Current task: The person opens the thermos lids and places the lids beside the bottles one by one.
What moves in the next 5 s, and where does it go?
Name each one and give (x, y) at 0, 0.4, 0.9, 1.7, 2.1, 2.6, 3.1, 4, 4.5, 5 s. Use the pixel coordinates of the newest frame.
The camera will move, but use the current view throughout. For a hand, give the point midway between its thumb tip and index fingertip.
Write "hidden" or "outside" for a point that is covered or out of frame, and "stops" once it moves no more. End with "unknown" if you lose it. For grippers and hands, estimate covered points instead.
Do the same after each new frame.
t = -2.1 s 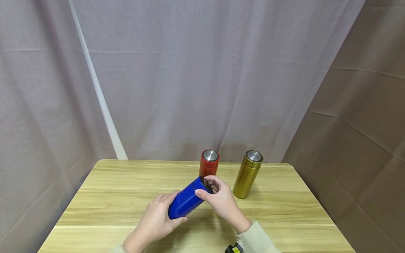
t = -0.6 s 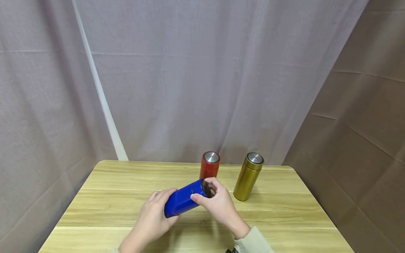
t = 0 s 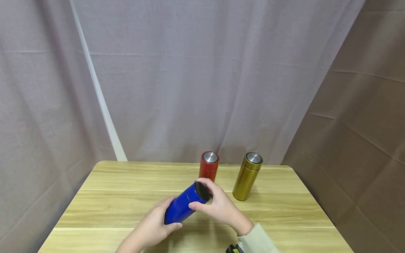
blue thermos bottle: (176, 209) (168, 204) (167, 204) stops
blue thermos lid: (199, 192) (200, 196) (199, 196) (195, 196) (196, 196) (196, 196) (193, 198) (196, 199) stops
left hand: (187, 208) (181, 202) (181, 202) (177, 202) stops

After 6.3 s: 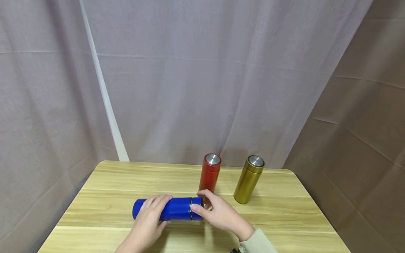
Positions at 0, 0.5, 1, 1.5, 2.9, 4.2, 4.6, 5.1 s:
blue thermos bottle: (166, 209) (166, 209) (166, 209) (166, 203) (168, 181) stops
blue thermos lid: (197, 207) (197, 208) (200, 206) (204, 202) (188, 223) stops
left hand: (179, 207) (179, 208) (178, 207) (174, 203) (176, 178) (171, 190) (187, 195) (206, 186)
right hand: (201, 200) (200, 205) (203, 204) (208, 201) (192, 221) (201, 209) (218, 192) (224, 175)

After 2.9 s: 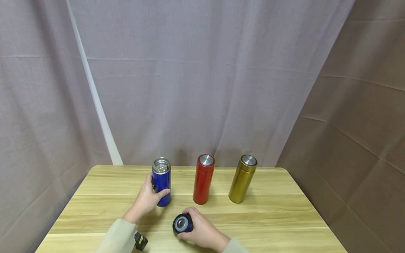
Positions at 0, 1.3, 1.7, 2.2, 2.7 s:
left hand: (170, 180) (166, 192) (182, 196) (200, 186) (205, 180)
right hand: (187, 222) (196, 210) (212, 192) (218, 175) (217, 167)

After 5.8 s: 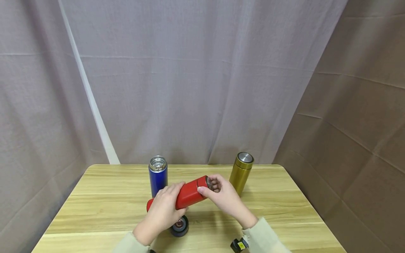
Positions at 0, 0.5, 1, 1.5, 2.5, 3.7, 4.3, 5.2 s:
red thermos bottle: (181, 197) (183, 202) (178, 202) (174, 202) (173, 200) (172, 201) stops
red thermos lid: (204, 186) (205, 189) (202, 189) (201, 191) (200, 192) (200, 193) stops
left hand: (193, 195) (196, 203) (191, 200) (189, 199) (186, 198) (186, 199) stops
right hand: (210, 184) (209, 188) (207, 184) (208, 188) (207, 188) (205, 188) (206, 193) (208, 190)

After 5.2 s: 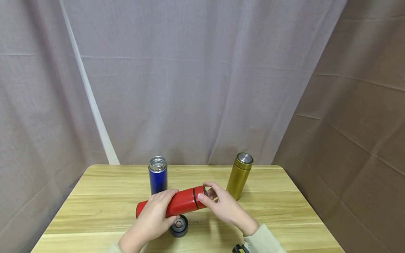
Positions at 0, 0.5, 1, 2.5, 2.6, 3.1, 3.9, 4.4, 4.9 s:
red thermos bottle: (171, 204) (171, 204) (171, 204) (170, 206) (170, 205) (169, 203) (187, 183) (191, 181) (190, 180)
red thermos lid: (201, 195) (200, 195) (200, 195) (200, 202) (199, 201) (210, 193) (211, 207) (210, 215) (208, 218)
left hand: (186, 203) (186, 202) (186, 202) (185, 204) (185, 203) (180, 201) (196, 183) (200, 177) (197, 176)
right hand: (207, 190) (206, 191) (207, 189) (204, 199) (205, 198) (216, 192) (216, 206) (215, 213) (212, 217)

